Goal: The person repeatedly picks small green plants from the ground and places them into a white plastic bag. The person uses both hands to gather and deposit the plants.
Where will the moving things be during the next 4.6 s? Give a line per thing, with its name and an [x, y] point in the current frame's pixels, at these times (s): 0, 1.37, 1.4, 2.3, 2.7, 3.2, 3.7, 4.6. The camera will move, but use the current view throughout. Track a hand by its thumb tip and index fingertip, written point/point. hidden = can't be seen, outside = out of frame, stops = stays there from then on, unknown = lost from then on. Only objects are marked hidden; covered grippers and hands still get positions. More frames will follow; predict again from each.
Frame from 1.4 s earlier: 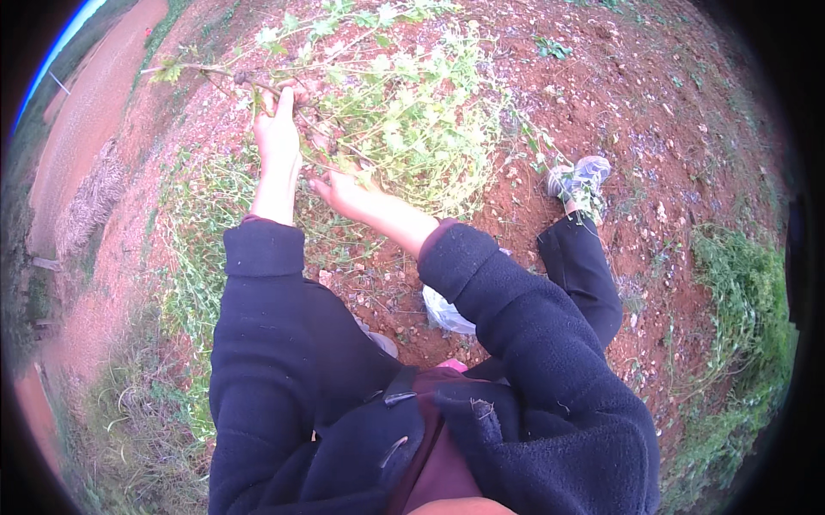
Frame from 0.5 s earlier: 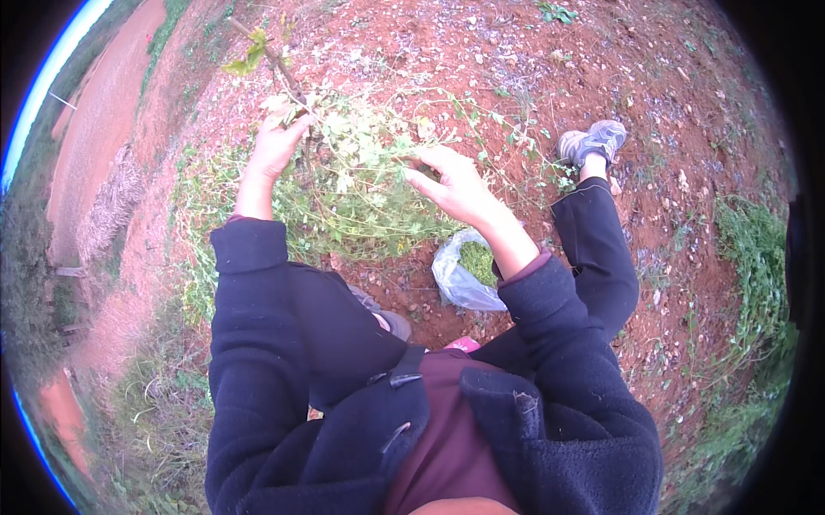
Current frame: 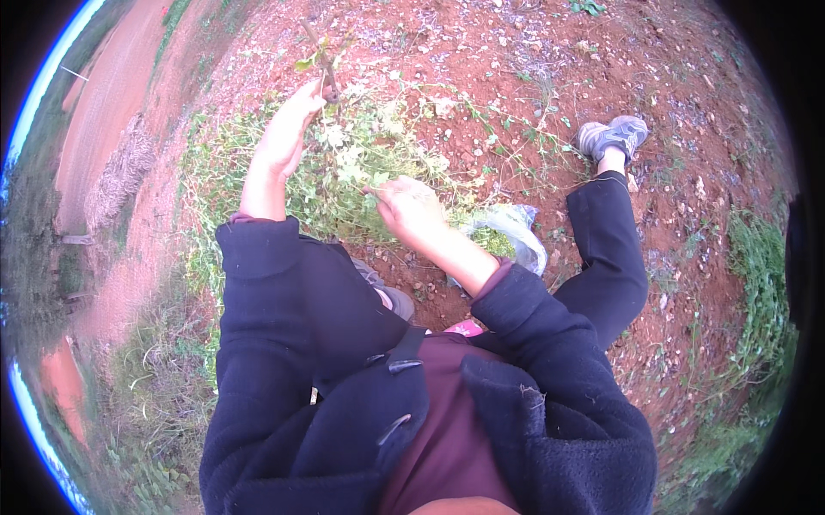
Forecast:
leafy green plant with woody stem: [351, 154] [369, 186] [369, 187] [384, 160] [374, 165] [368, 169] stops
left hand: [322, 95]/[323, 77] [376, 91]/[373, 78] [377, 93]/[373, 80] [348, 71]/[352, 63] [342, 68]/[349, 62] [345, 66]/[347, 67] [344, 63]/[337, 73] [346, 59]/[345, 63]
right hand: [382, 204]/[372, 193] [368, 134]/[358, 141] [368, 139]/[359, 147] [480, 130]/[449, 135] [437, 143]/[422, 155] [390, 186]/[388, 205] [404, 190]/[402, 212] [415, 202]/[411, 221]

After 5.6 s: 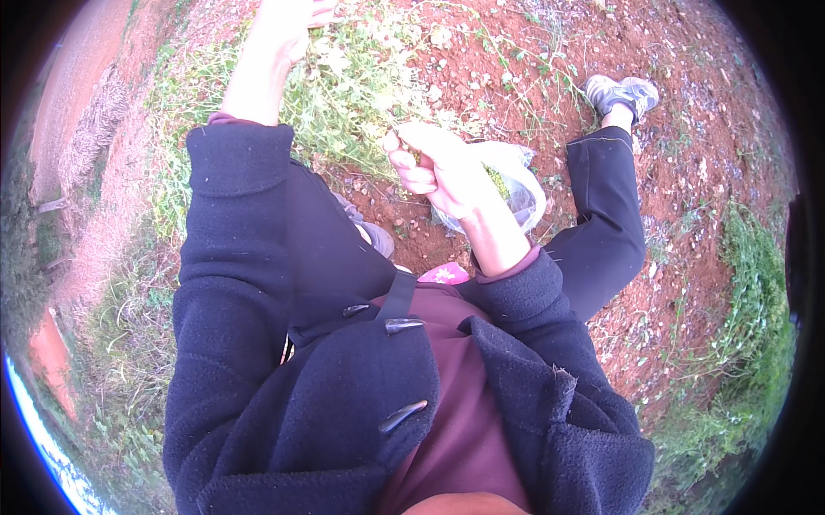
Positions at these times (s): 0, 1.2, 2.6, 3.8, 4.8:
leafy green plant with woody stem: [355, 88] [360, 91] [339, 101] [356, 82] [374, 106]
left hand: outside outside outside outside [363, 43]/[374, 46]
right hand: [406, 130]/[389, 147] [447, 86]/[423, 110] [402, 79]/[393, 94] [338, 108]/[343, 118] [373, 76]/[382, 89]

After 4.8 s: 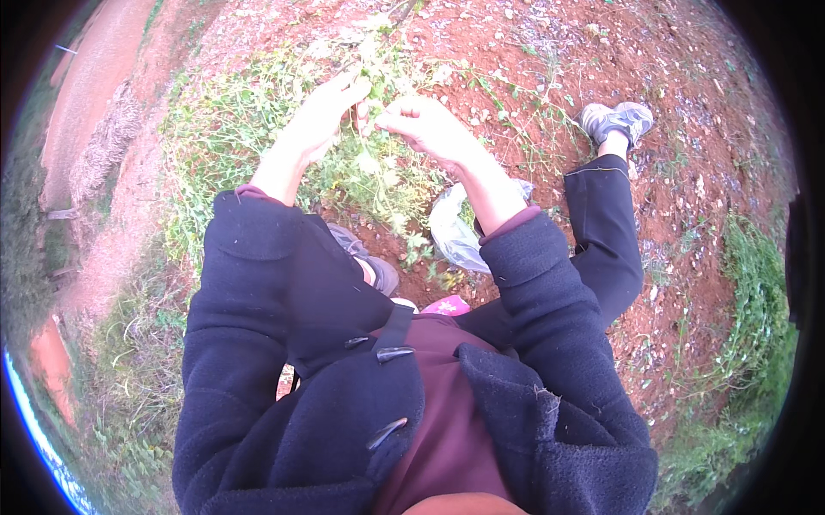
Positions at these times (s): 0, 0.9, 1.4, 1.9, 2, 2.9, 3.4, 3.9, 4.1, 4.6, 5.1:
left hand: [366, 87]/[376, 89] [364, 73]/[365, 90] [361, 63]/[368, 79] [366, 63]/[365, 81] [368, 63]/[366, 82] [369, 60]/[369, 77] [373, 56]/[370, 75] [371, 56]/[372, 66] [381, 60]/[385, 75] [374, 54]/[373, 65] [371, 51]/[372, 63]
right hand: [376, 121]/[384, 132] [445, 123]/[426, 142] [410, 146]/[407, 164] [452, 159]/[438, 172] [447, 159]/[431, 173] [434, 181]/[431, 200] [448, 155]/[420, 170] [434, 170]/[429, 189] [442, 180]/[438, 197] [450, 145]/[425, 158] [437, 169]/[434, 188]

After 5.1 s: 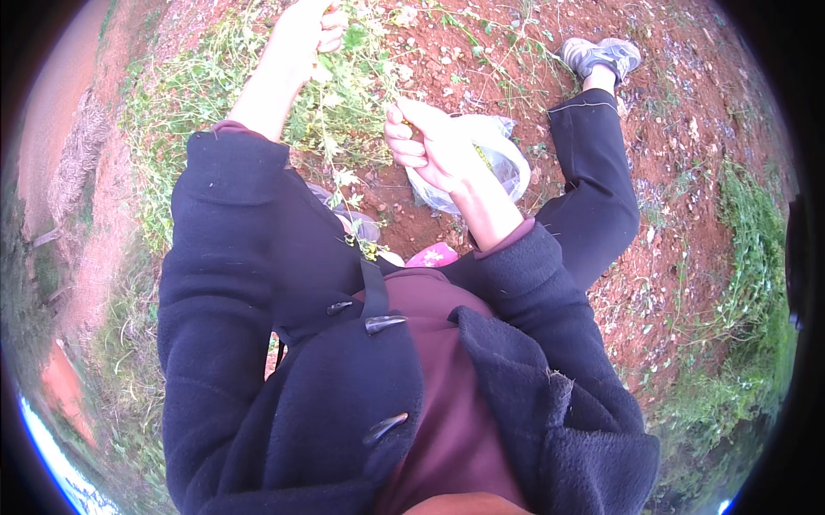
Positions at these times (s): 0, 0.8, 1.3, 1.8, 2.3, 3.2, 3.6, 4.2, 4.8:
leafy green plant with woody stem: [351, 90] [335, 97] [336, 101] [365, 91] [379, 88] [377, 61] [392, 64] [393, 68] [383, 69]
left hand: outside/[321, 6] outside outside [378, 61]/[394, 58] [368, 29]/[387, 25] [346, 18]/[369, 12] [380, 36]/[396, 28] [368, 20]/[393, 13] [349, 11]/[374, 2]
right hand: [403, 105]/[401, 126] [448, 125]/[438, 119] [365, 153]/[353, 151] [374, 96]/[363, 101] [418, 129]/[403, 134] [428, 130]/[422, 145] [410, 115]/[398, 128] [420, 113]/[403, 123] [434, 115]/[416, 126]

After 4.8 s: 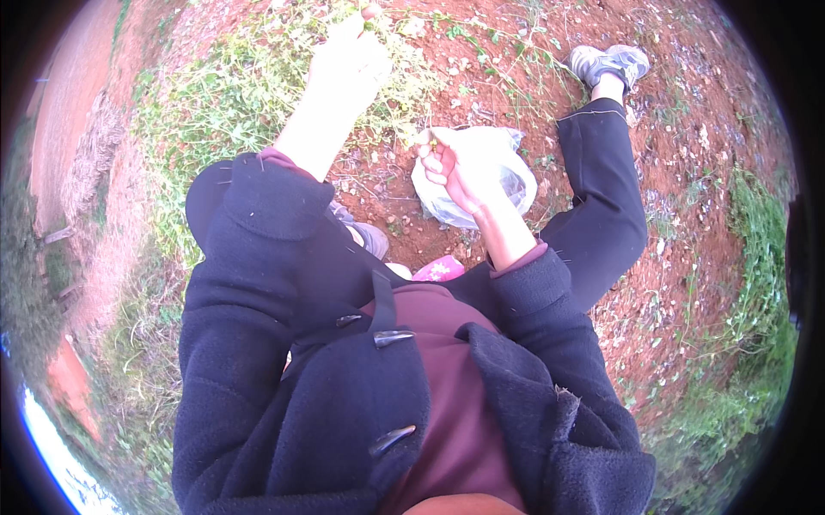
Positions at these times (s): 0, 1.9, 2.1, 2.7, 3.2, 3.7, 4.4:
leafy green plant with woody stem: [387, 84] [357, 70] [359, 68] [354, 68] [391, 83] [405, 94] [409, 96]
left hand: [351, 25]/[375, 15] [303, 15]/[327, 8] [299, 20]/[322, 12] [341, 57]/[345, 60] [383, 74]/[383, 67] [410, 88]/[402, 92] [412, 87]/[410, 80]
right hand: [437, 129]/[420, 141] [462, 164]/[463, 149] [445, 128]/[447, 111] [358, 68]/[356, 78] [466, 104]/[445, 104] [452, 125]/[443, 144] [446, 118]/[439, 126]

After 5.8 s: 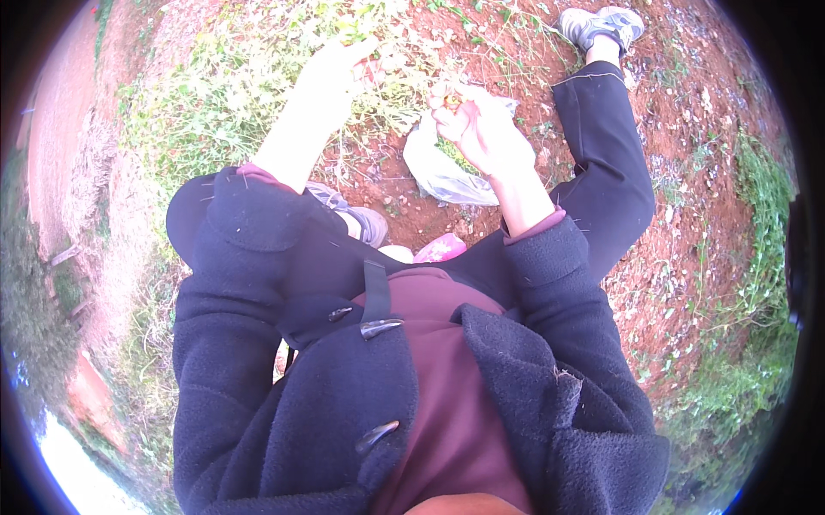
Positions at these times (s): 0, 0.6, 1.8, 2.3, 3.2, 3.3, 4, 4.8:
leafy green plant with woody stem: [380, 75] [390, 71] [394, 74] [375, 74] [380, 75] [379, 74] [382, 76] [330, 64]
left hand: [358, 51]/[372, 40] [382, 58]/[383, 46] [393, 54]/[400, 44] [352, 33]/[364, 38] [369, 45]/[373, 47] [352, 39]/[358, 39] [367, 59]/[375, 48] [276, 23]/[285, 28]
right hand: [465, 86]/[443, 90] [434, 104]/[435, 122] [418, 105]/[411, 117] [433, 105]/[419, 114] [414, 118]/[410, 132] [415, 119]/[411, 131] [415, 124]/[422, 135] [460, 125]/[463, 116]

